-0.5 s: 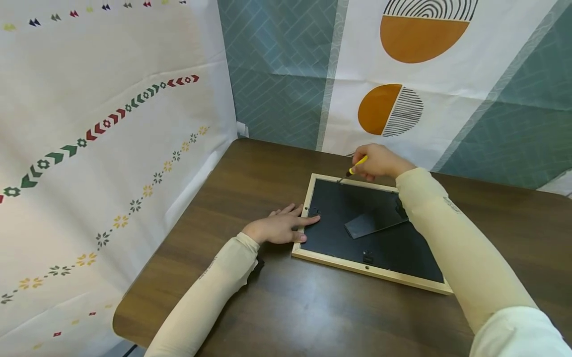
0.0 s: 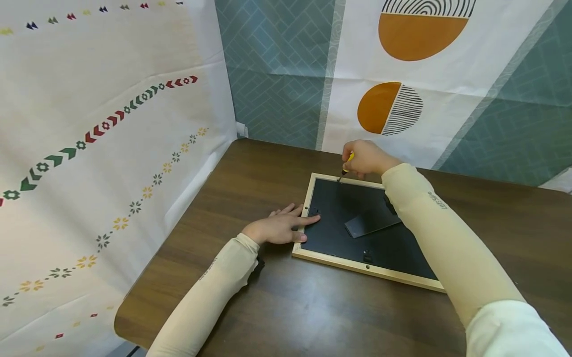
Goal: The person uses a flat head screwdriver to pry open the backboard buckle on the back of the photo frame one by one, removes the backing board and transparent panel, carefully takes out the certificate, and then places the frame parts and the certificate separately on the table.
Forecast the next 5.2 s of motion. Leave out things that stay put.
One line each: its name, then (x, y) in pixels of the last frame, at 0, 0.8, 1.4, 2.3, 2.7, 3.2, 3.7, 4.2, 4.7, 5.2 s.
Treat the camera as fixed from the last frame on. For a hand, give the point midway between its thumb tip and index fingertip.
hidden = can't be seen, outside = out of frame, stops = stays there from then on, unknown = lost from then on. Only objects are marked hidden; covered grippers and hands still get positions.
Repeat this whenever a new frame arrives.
yellow-handled screwdriver: (348, 164) (385, 176) (417, 189) (410, 206) (412, 205) (416, 206) (412, 204) (405, 198) (401, 194) (404, 187)
right hand: (343, 165) (380, 177) (410, 193) (407, 206) (405, 206) (410, 205) (408, 204) (407, 204) (406, 198) (412, 185)

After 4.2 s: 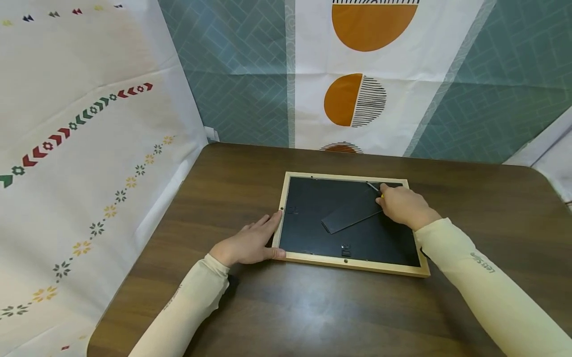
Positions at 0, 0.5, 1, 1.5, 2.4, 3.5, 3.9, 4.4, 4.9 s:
yellow-handled screwdriver: (376, 189) (372, 185) (373, 179) (374, 172) (376, 160) (416, 177) (396, 182) (375, 190) (368, 194)
right hand: (378, 195) (376, 189) (380, 176) unknown

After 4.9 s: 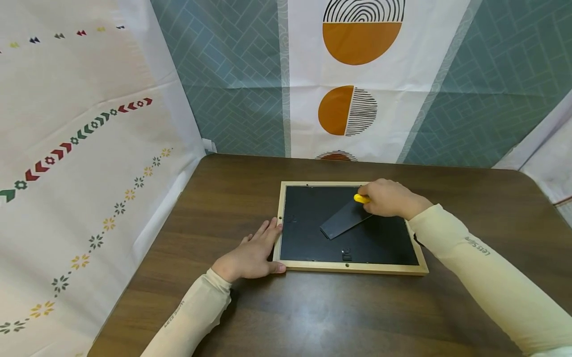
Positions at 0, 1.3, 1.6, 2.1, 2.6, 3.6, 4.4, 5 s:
yellow-handled screwdriver: (363, 199) (359, 196) (357, 195) (361, 204) (381, 189) (413, 188) (400, 196) (377, 206)
right hand: (360, 203) (356, 202) (355, 203) (362, 211) (380, 198) (405, 190) (395, 204) (376, 214)

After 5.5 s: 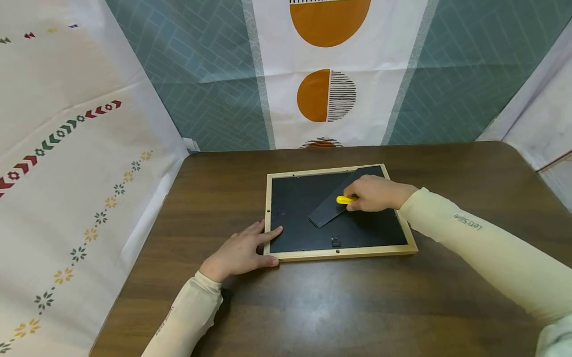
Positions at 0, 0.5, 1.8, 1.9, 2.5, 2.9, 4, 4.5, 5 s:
yellow-handled screwdriver: (347, 200) (351, 196) (403, 181) (406, 181) (422, 169) (453, 188) (528, 263) stops
right hand: (349, 208) (353, 204) (397, 185) (399, 185) (414, 172) (440, 181) (504, 239) (471, 211) (395, 186)

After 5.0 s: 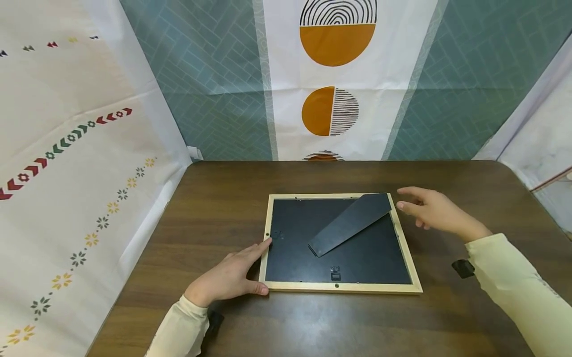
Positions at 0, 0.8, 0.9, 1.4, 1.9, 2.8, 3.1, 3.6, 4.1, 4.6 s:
black backing board with stand: (335, 239) (333, 244) (332, 244) (325, 243) (322, 240) (315, 248) (305, 260) hidden (322, 260) (356, 234)
right hand: (396, 199) (380, 202) (380, 202) (383, 197) (394, 190) (385, 194) (377, 193) (383, 180) (404, 153) (409, 158)

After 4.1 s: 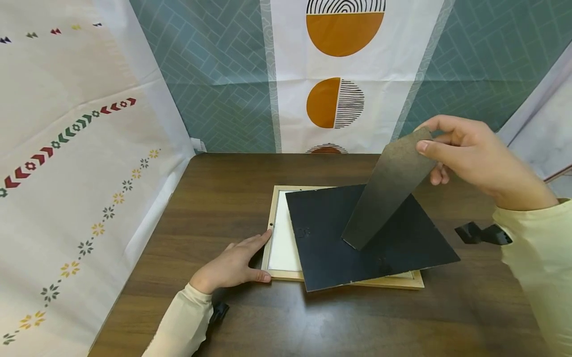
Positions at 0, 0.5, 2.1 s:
black backing board with stand: (362, 234) (371, 223) (370, 222)
right hand: (412, 145) (415, 151) (440, 235)

